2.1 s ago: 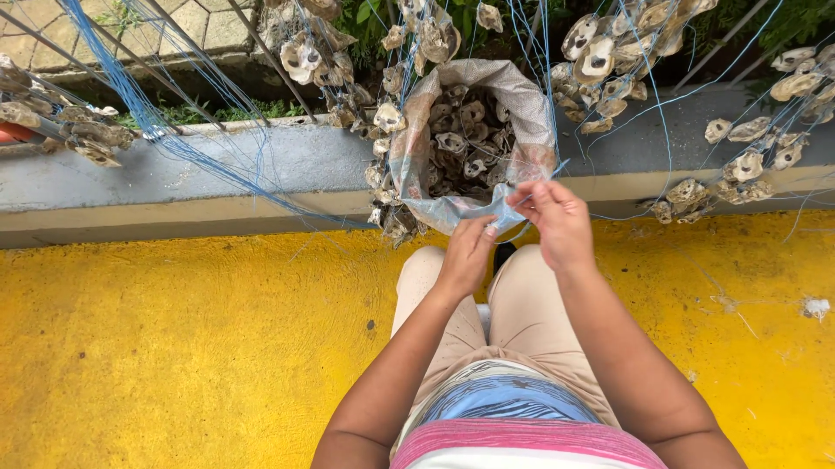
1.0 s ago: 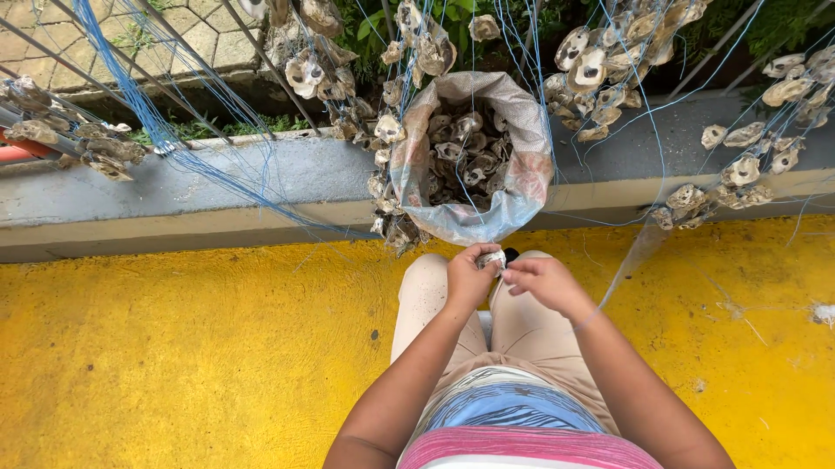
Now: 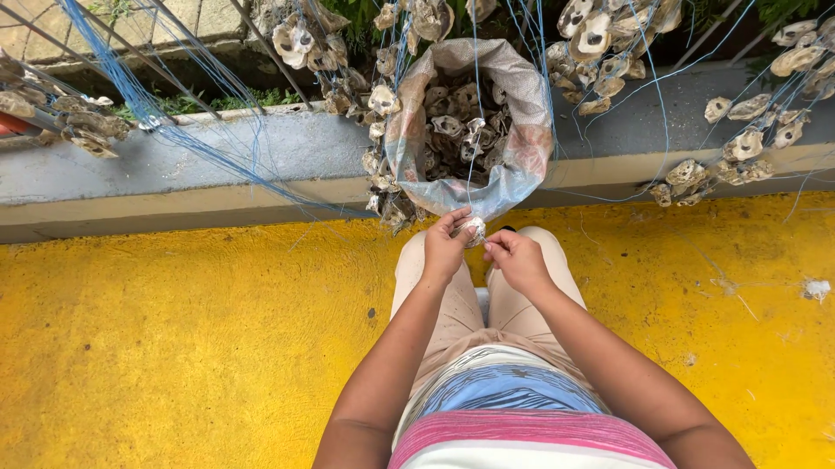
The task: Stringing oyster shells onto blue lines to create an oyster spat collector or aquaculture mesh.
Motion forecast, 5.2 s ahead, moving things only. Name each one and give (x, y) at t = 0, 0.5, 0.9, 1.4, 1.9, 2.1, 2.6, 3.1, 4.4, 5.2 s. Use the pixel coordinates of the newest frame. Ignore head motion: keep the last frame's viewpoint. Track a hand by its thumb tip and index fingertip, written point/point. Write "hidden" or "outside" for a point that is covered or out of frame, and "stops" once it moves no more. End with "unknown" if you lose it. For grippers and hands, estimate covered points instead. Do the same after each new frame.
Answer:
blue line strung with shells: (471, 182) (488, 184) (483, 189) (488, 188) (483, 187) (485, 187) (481, 187) (475, 182) (459, 198) (426, 198)
small white oyster shell: (472, 231) (475, 245) (480, 247) (482, 244) (481, 240) (482, 242) (487, 238) (488, 239) (482, 208) (452, 245)
left hand: (475, 227)/(471, 208) (471, 246)/(474, 237) (480, 235)/(487, 237) (481, 229)/(478, 229) (484, 238)/(480, 235) (485, 240)/(483, 237) (487, 233)/(485, 229) (477, 202)/(482, 211) (442, 162)/(443, 166) (450, 236)/(440, 239)
right hand: (487, 247)/(486, 247) (480, 222)/(483, 217) (488, 211)/(487, 207) (493, 211)/(499, 207) (490, 233)/(489, 230) (494, 230)/(492, 232) (509, 215)/(510, 218) (490, 221)/(493, 224) (582, 248)/(581, 274) (562, 281)/(558, 298)

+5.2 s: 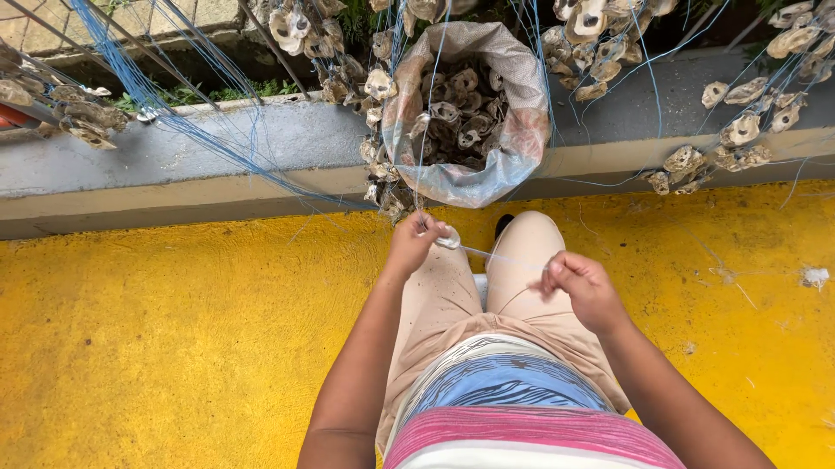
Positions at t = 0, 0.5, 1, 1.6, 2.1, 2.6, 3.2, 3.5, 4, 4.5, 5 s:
woven sack of oyster shells: (466, 113) (466, 113) (466, 113) (466, 113) (466, 113) (462, 112) (463, 111) (460, 101) (469, 76) (466, 113) (467, 116)
blue line strung with shells: (419, 189) (394, 181) (524, 191) (521, 218) (506, 223) (476, 185) (452, 206) (454, 196) hidden hidden hidden
small white oyster shell: (447, 238) (368, 189) (370, 186) (370, 186) (370, 186) hidden hidden hidden hidden hidden hidden
left hand: (444, 227)/(433, 230) (326, 147)/(331, 151) (388, 98)/(384, 70) (454, 125)/(457, 113) (487, 154)/(492, 129) (416, 161)/(410, 165) (403, 202)/(422, 147) (408, 137)/(406, 144) (421, 120)/(419, 112) (424, 137)/(399, 129) (419, 137)/(409, 127)
right hand: (554, 266)/(550, 283) (618, 242)/(610, 243) (632, 187)/(626, 201) (661, 183)/(659, 198) (626, 192)/(624, 213) (504, 164)/(515, 164) (463, 175)/(461, 164) (474, 158)/(470, 156) (484, 144)/(483, 135) (484, 184)/(478, 178) (478, 203)/(475, 179)

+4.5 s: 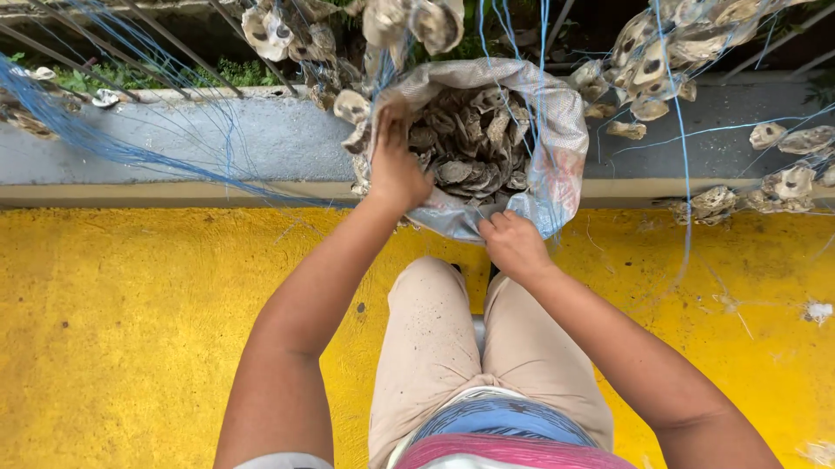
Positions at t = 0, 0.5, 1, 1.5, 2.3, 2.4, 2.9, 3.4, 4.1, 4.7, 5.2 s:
blue line strung with shells: hidden hidden hidden hidden hidden hidden hidden (477, 300) hidden hidden (499, 270)
round brownish oyster shell: hidden hidden hidden hidden (488, 160) (496, 178) (462, 222) (460, 234) hidden hidden hidden
left hand: (429, 180)/(399, 162) (423, 171)/(411, 158) (479, 204)/(462, 170) (457, 157)/(468, 149) (467, 160)/(470, 163) (470, 177)/(477, 181) (461, 230)/(467, 205) (442, 254)/(455, 222) (443, 239)/(446, 237) (463, 206)/(463, 202) (451, 196)/(456, 196)
right hand: (493, 237)/(486, 231) (483, 259)/(483, 233) (482, 265)/(485, 231) (479, 267)/(483, 229) (545, 230)/(542, 221) (540, 220)/(532, 213) (496, 231)/(485, 235) (538, 275)/(556, 231) (502, 285)/(487, 281) (504, 281)/(488, 272) (518, 230)/(520, 226)

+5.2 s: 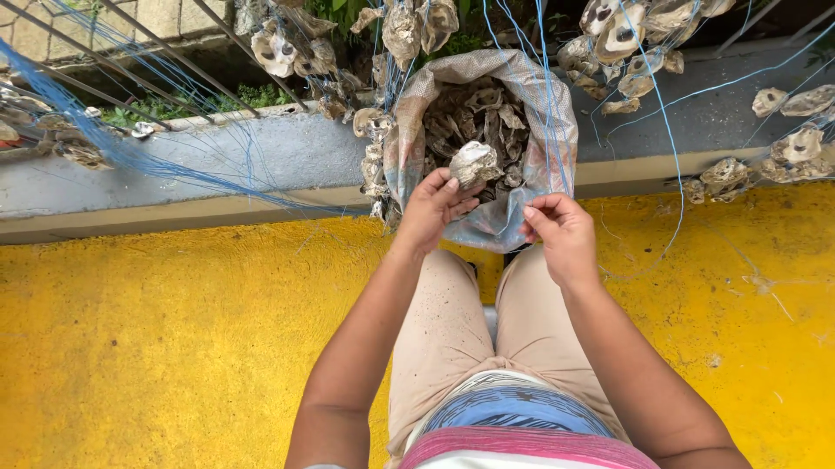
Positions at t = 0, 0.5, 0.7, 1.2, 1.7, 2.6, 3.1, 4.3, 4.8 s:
blue line strung with shells: (511, 250) (495, 258) (487, 261) (467, 270) (452, 359) (493, 204) (500, 207) (488, 232) (500, 238)
small white oyster shell: hidden hidden hidden hidden hidden (498, 313) (498, 313) (498, 313) (489, 214)
large white oyster shell: (474, 164) (489, 204) (484, 198) (380, 203) (420, 322) (487, 233) (500, 229) (461, 283) (490, 326)
left hand: (461, 183)/(465, 182) (477, 238)/(481, 223) (459, 205)/(466, 190) (365, 197)/(363, 174) (428, 318)/(435, 310) (479, 231)/(483, 189) (498, 235)/(498, 216) (459, 276)/(459, 266) (479, 330)/(491, 324)
right hand: (528, 210)/(529, 206) (493, 219)/(495, 215) (483, 224)/(484, 223) (529, 223)/(527, 217) (486, 306)/(479, 304) (520, 261)/(529, 263) (511, 254)/(521, 252) (660, 225)/(630, 193) (502, 245)/(491, 226)

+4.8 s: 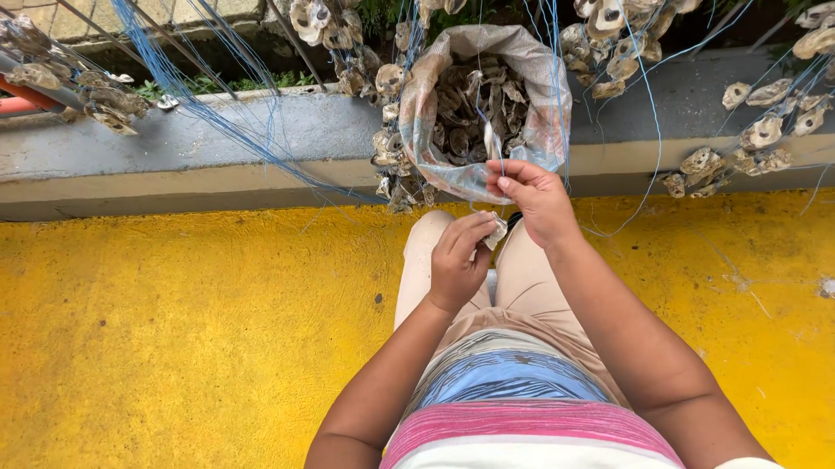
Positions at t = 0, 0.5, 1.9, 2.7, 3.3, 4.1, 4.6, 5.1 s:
blue line strung with shells: (501, 163) (503, 199) (509, 207) (497, 208) (499, 204) (504, 207) (490, 203) (472, 197)
small white oyster shell: (492, 141) (498, 174) stops
large white oyster shell: (492, 231) (498, 243) (491, 259) (492, 261) (502, 262) (506, 257) (496, 262) (500, 250)
left hand: (482, 239)/(493, 224) (493, 246)/(500, 235) (488, 254)/(492, 242) (496, 248)/(498, 244) (505, 249)/(492, 233) (513, 243)/(510, 237) (490, 220)/(496, 224) (468, 213)/(474, 216)
right hand: (502, 179)/(492, 166) (532, 220)/(520, 208) (520, 231)/(523, 220) (507, 224)/(504, 216) (507, 223)/(513, 214) (545, 195)/(543, 196) (509, 227)/(508, 227) (531, 242)/(532, 246)

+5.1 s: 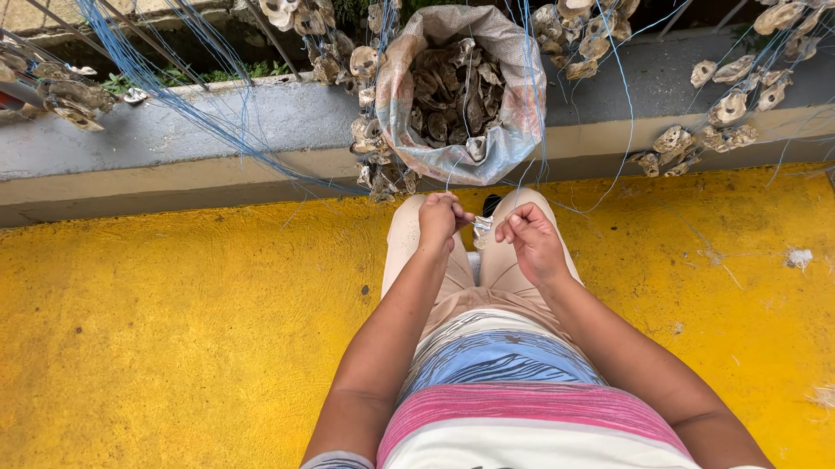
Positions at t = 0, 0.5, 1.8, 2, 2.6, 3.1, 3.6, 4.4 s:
blue line strung with shells: (451, 176) (480, 179) (466, 167) (464, 166) (454, 158) (449, 157) (457, 157) (330, 158)
small white oyster shell: (476, 149) (476, 149) (476, 149) (476, 149) (476, 149) (476, 149) (472, 192) (332, 199)
large white oyster shell: (481, 228) (485, 241) (475, 232) (467, 244) (483, 209) (484, 228) (471, 250) (331, 242)
left hand: (448, 193)/(454, 197) (482, 202)/(475, 201) (480, 226)/(479, 228) (467, 216)/(482, 219) (430, 205)/(442, 216) (473, 236)/(474, 253) (423, 232)/(433, 250) (325, 200)/(334, 204)
right hand: (511, 217)/(512, 221) (490, 222)/(486, 221) (486, 223)/(486, 218) (477, 213)/(477, 210) (512, 181)/(508, 183) (487, 176)/(487, 182) (485, 198)/(482, 205) (500, 219)/(493, 214)

